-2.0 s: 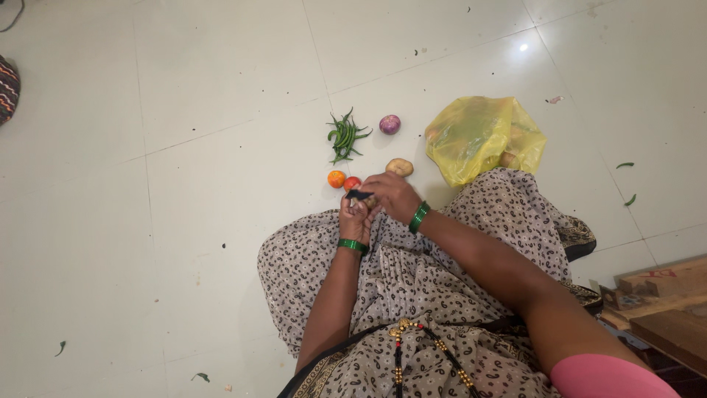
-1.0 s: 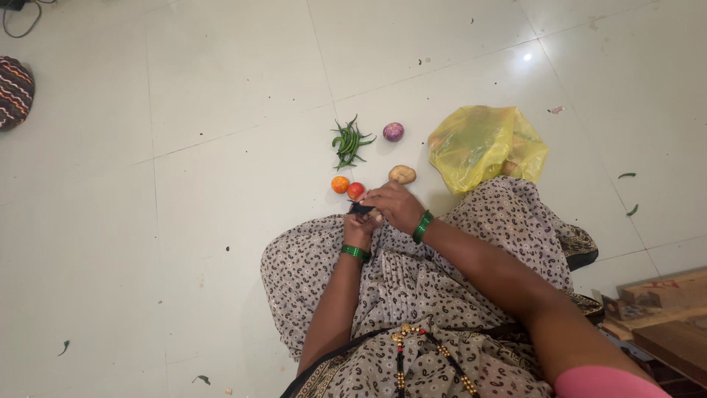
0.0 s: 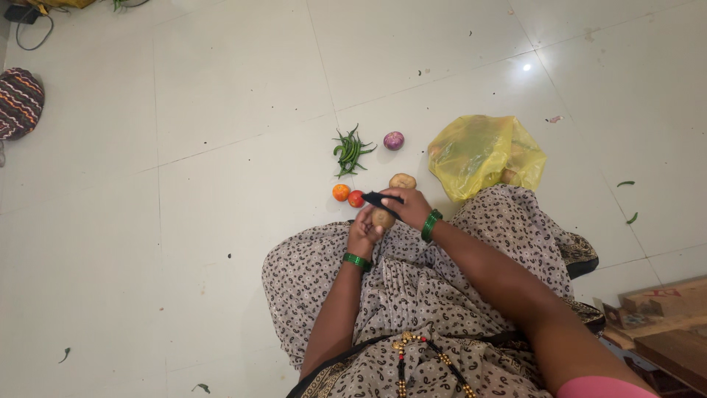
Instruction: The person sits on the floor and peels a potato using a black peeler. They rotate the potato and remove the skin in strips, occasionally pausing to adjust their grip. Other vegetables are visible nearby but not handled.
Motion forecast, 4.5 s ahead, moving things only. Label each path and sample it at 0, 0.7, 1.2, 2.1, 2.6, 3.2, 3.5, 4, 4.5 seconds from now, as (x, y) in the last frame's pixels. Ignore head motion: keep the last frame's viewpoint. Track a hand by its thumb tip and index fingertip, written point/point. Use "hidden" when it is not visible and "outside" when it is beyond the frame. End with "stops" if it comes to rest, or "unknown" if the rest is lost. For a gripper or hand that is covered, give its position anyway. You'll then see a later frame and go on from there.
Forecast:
round tan potato: (382, 216) (360, 213) (368, 216) (377, 217) (365, 208) (377, 218) (374, 214) (375, 217) (379, 216)
black peeler: (381, 201) (363, 218) (367, 209) (376, 204) (372, 202) (367, 205) (379, 199) (369, 201) (376, 201)
left hand: (381, 228)/(374, 205) (357, 213)/(362, 202) (363, 217)/(362, 198) (377, 224)/(368, 204) (364, 216)/(359, 199) (382, 226)/(375, 206) (376, 222)/(367, 204) (374, 220)/(370, 203) (379, 225)/(369, 204)
right hand: (384, 202)/(380, 195) (379, 219)/(364, 220) (381, 209)/(369, 203) (383, 202)/(377, 197) (379, 208)/(371, 200) (382, 210)/(369, 204) (386, 202)/(377, 195) (384, 214)/(371, 209) (392, 207)/(375, 202)

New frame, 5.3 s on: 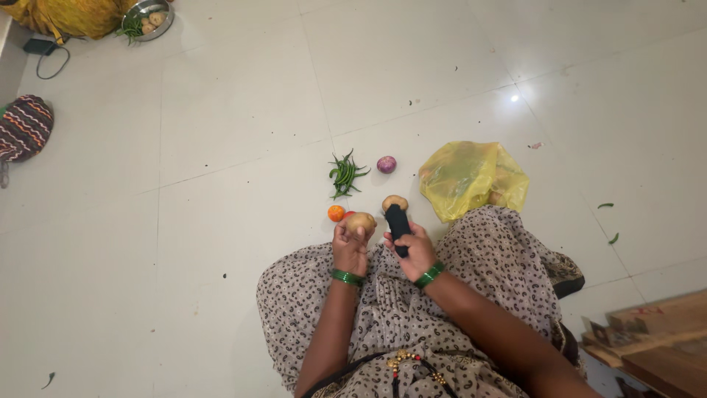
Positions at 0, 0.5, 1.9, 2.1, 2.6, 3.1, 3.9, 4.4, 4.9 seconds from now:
round tan potato: (360, 224) (398, 227) (367, 225) (374, 222) (376, 224) (377, 225) stops
black peeler: (398, 227) (421, 193) (366, 219) (373, 212) (361, 225) (374, 212) (376, 221) stops
left hand: (360, 226)/(351, 215) (395, 230)/(391, 216) (372, 225)/(360, 215) (376, 229)/(365, 215) (377, 229)/(366, 215) (380, 230)/(367, 214) (380, 231)/(370, 216) (379, 230)/(367, 214) (388, 237)/(373, 217)
right hand: (398, 239)/(398, 218) (421, 204)/(427, 191) (391, 232)/(368, 215) (393, 226)/(374, 204) (379, 233)/(362, 220) (393, 224)/(376, 205) (382, 221)/(378, 212) stops

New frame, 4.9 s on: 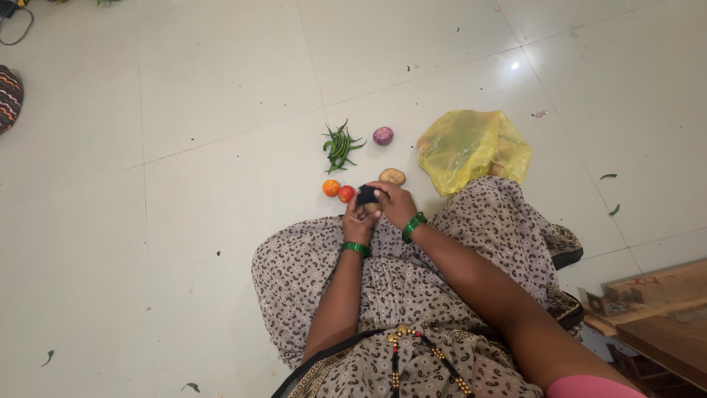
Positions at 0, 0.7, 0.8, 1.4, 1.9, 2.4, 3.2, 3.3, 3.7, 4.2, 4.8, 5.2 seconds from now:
round tan potato: (370, 205) (358, 197) (359, 195) hidden hidden (377, 206) hidden hidden hidden (367, 206) (356, 198) (369, 199)
left hand: (379, 212)/(364, 191) (365, 203)/(350, 190) (370, 205)/(353, 188) (375, 211)/(365, 191) (383, 212)/(365, 188) (372, 208)/(362, 191) (352, 199)/(361, 193) (352, 199)/(360, 191) (365, 204)/(362, 189) (373, 208)/(364, 192) (357, 201)/(350, 191) (374, 210)/(360, 188)
right hand: (376, 192)/(370, 184) (373, 199)/(367, 187) (374, 197)/(369, 186) (369, 207)/(363, 195) (370, 204)/(366, 195) (376, 191)/(376, 186) (371, 212)/(358, 203) (370, 212)/(357, 203) (375, 204)/(360, 197) (372, 195)/(367, 188) (371, 204)/(367, 185) (379, 199)/(375, 189)

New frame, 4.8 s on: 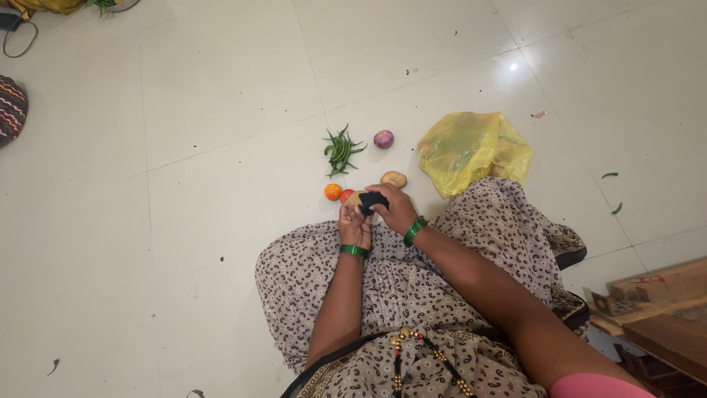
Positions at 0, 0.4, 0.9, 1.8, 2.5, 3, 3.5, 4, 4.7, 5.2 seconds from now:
round tan potato: (358, 202) (371, 203) (372, 208) (371, 202) (363, 203) (362, 202) (373, 201) (372, 203) (370, 202) (364, 206)
black peeler: (372, 201) (382, 200) (376, 204) (379, 199) (379, 201) (379, 200) (386, 196) (381, 198) (380, 199) (373, 206)
left hand: (359, 205)/(352, 195) (376, 213)/(362, 192) (382, 217)/(368, 194) (378, 214)/(363, 194) (370, 209)/(355, 199) (366, 206)/(360, 197) (365, 206)/(363, 202) (367, 207)/(361, 205) (372, 208)/(368, 194) (372, 209)/(364, 197)
right hand: (373, 207)/(368, 189) (381, 202)/(377, 192) (379, 204)/(370, 194) (377, 200)/(373, 190) (378, 205)/(374, 193) (379, 203)/(373, 190) (383, 196)/(378, 184) (381, 203)/(373, 189) (382, 200)/(371, 188) (380, 206)/(366, 196)

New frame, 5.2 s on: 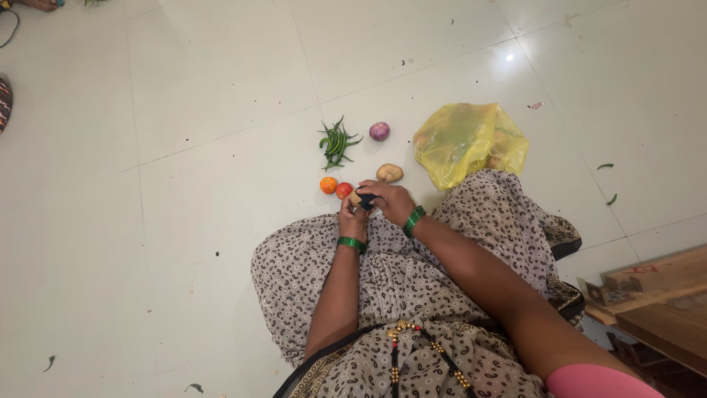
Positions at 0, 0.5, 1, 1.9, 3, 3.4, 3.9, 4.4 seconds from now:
black peeler: (367, 199) (376, 188) (366, 195) (370, 194) (371, 190) (376, 190) (374, 192) (374, 195)
left hand: (367, 202)/(358, 190) (361, 200)/(357, 194) (365, 206)/(354, 187) (362, 199)/(350, 189) (350, 195)/(356, 188) (353, 195)/(354, 188) (363, 197)/(359, 186) (366, 200)/(355, 186)

